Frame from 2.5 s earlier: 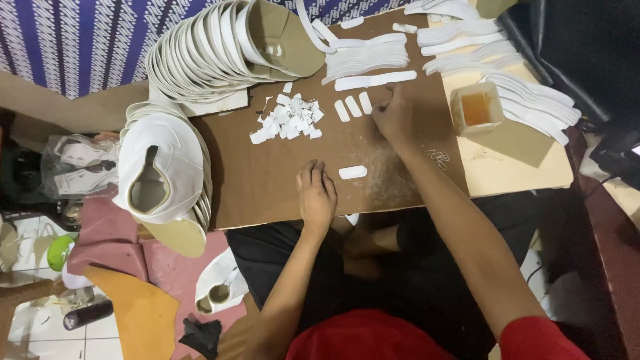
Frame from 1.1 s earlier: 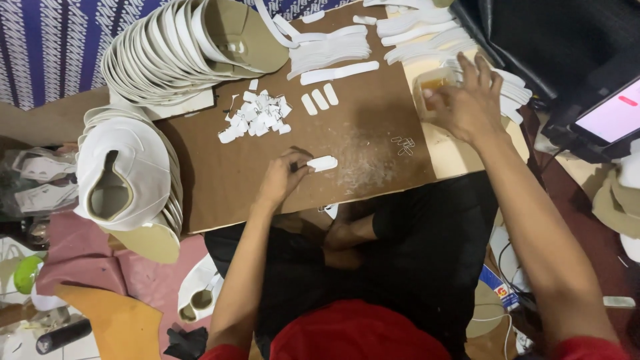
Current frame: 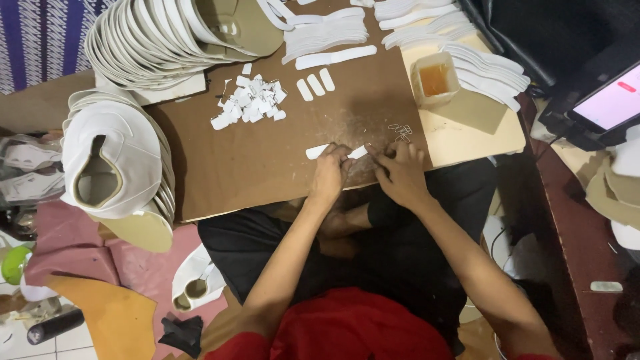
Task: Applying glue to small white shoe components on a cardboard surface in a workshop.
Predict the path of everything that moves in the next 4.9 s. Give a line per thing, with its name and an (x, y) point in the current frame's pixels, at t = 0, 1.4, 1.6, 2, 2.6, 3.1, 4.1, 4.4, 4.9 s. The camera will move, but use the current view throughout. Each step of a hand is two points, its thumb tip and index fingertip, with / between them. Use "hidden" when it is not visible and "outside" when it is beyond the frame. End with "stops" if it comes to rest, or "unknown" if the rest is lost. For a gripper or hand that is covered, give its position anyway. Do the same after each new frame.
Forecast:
small white rounded strip: (357, 153) (359, 151) (358, 150) (359, 151) (360, 152) (359, 151) (359, 151) (365, 140) (354, 145)
left hand: (354, 162)/(353, 154) (346, 172)/(339, 156) (347, 171)/(339, 156) (347, 171)/(339, 156) (351, 159)/(351, 155) (348, 157)/(345, 153) (344, 152)/(341, 146) (351, 137)/(350, 129) (343, 132)/(347, 118)
right hand: (377, 167)/(370, 157) (363, 175)/(365, 166) (362, 181)/(365, 172) (364, 178)/(361, 164) (372, 171)/(379, 166) (387, 163)/(393, 151) (384, 165)/(393, 148) (385, 166)/(394, 147) (377, 146)/(382, 139)

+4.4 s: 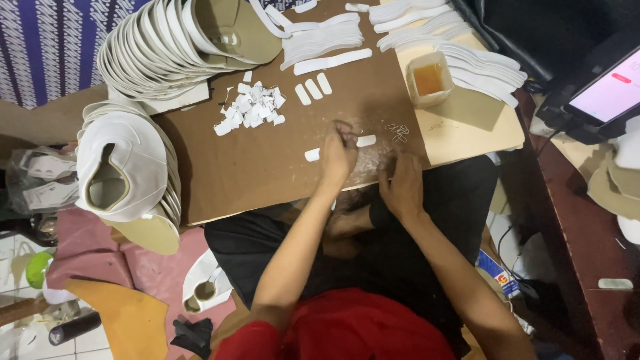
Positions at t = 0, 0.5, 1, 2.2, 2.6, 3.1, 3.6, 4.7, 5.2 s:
small white rounded strip: (364, 141) (352, 146) (344, 148) (335, 80) stops
left hand: (350, 138)/(349, 131) (341, 134)/(345, 120) (338, 134)/(342, 122) (285, 155)/(291, 155) (285, 155)/(289, 170) (280, 156)/(289, 163) (283, 156)/(284, 157) (314, 159)/(311, 146) (306, 152)/(304, 143)
right hand: (384, 166)/(392, 147) (374, 147)/(380, 139) (355, 156)/(360, 138) (348, 85)/(360, 67) (348, 87)/(360, 69) (348, 88)/(358, 73) (346, 95)/(353, 75) (406, 81)/(424, 66) (425, 84)/(432, 87)

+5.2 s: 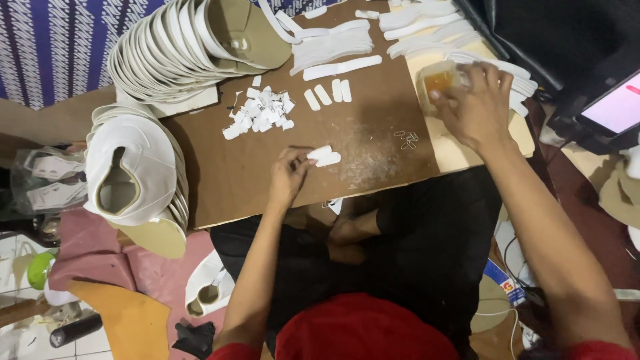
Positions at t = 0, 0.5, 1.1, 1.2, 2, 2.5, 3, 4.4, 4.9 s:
small white rounded strip: (319, 153) (367, 157) stops
left hand: (314, 161)/(313, 152) (362, 163)/(362, 155) (363, 164)/(363, 155) (363, 165)/(363, 156) (363, 165)/(361, 155) (346, 172)/(347, 163) (343, 174)/(346, 169) (357, 164)/(354, 159) (357, 165)/(356, 161)
right hand: (435, 96)/(442, 99) (440, 122)/(451, 110) (384, 173)/(377, 161) (383, 172)/(379, 159) (378, 173)/(382, 164) (365, 182)/(361, 160) (371, 177)/(373, 167) (387, 181)/(399, 164) (385, 181)/(397, 164)

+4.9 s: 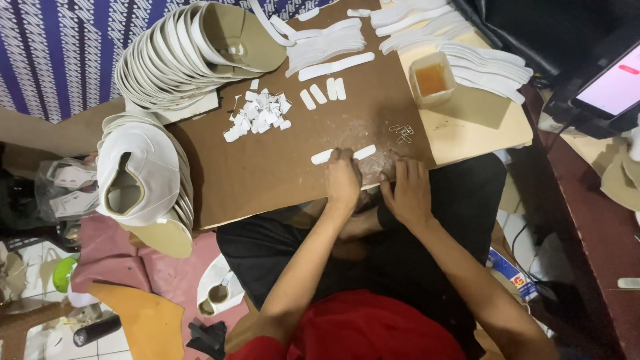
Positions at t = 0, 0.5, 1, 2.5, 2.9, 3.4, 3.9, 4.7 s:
small white rounded strip: (364, 152) (365, 152) (367, 153) (349, 76) (351, 79) stops
left hand: (355, 161)/(354, 157) (353, 154)/(354, 156) (352, 148)/(356, 143) (281, 162)/(287, 179) (287, 165)/(291, 164) (292, 165)/(290, 166) (288, 165)/(286, 160) (315, 160)/(314, 151)
right hand: (380, 176)/(391, 158) (382, 175)/(393, 155) (401, 161)/(419, 138) (365, 82)/(373, 65) (362, 87)/(368, 64) (361, 87)/(362, 76) (365, 92)/(363, 63) (405, 78)/(422, 77)

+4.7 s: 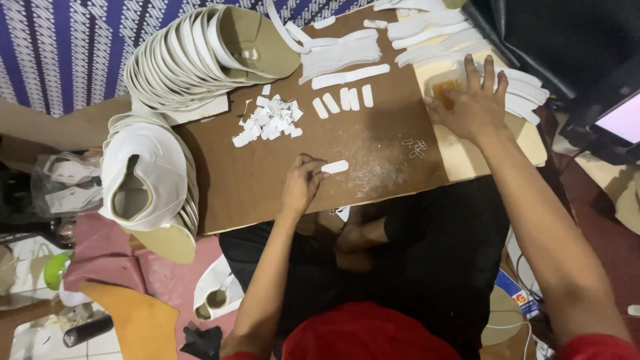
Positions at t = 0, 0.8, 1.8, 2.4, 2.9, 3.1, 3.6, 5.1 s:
small white rounded strip: (334, 167) (369, 169) stops
left hand: (327, 173)/(327, 163) (367, 177)/(364, 168) (366, 180)/(364, 171) (364, 186)/(356, 172) (364, 190)/(355, 171) (365, 190)/(354, 172) (360, 180)/(362, 173) (352, 188)/(353, 174)
right hand: (425, 97)/(440, 96) (447, 128)/(460, 126) (381, 187)/(384, 174) (380, 194)/(375, 172) (369, 196)/(365, 186) (376, 193)/(373, 185) (385, 189)/(383, 173) (410, 155)/(417, 154)

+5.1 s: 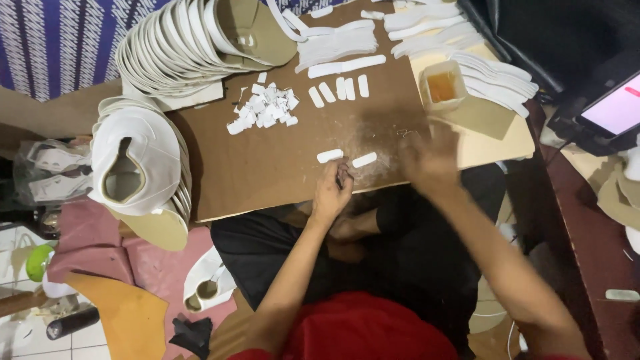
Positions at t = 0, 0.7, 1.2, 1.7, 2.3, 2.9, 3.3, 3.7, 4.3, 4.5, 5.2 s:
small white rounded strip: (364, 160) (364, 160) (363, 160) (365, 159) (365, 159) (363, 158) (378, 150) (370, 164) (362, 164) (361, 157) (373, 79)
left hand: (346, 175)/(347, 161) (347, 174)/(349, 160) (345, 175)/(347, 160) (351, 173)/(351, 159) (354, 166)/(351, 161) (350, 164)/(350, 161) (372, 155)/(371, 155) (361, 160)/(366, 154) (354, 157)/(361, 153) (358, 146)/(360, 141) (308, 160)/(310, 157)
right hand: (404, 142)/(411, 141) (365, 187)/(361, 169) (368, 182)/(363, 169) (368, 179)/(369, 168) (391, 170)/(397, 162) (386, 176)/(397, 166) (394, 173)/(400, 166) (391, 161)/(395, 148) (367, 162)/(369, 132) (368, 153)/(369, 121) (384, 73)/(388, 55)

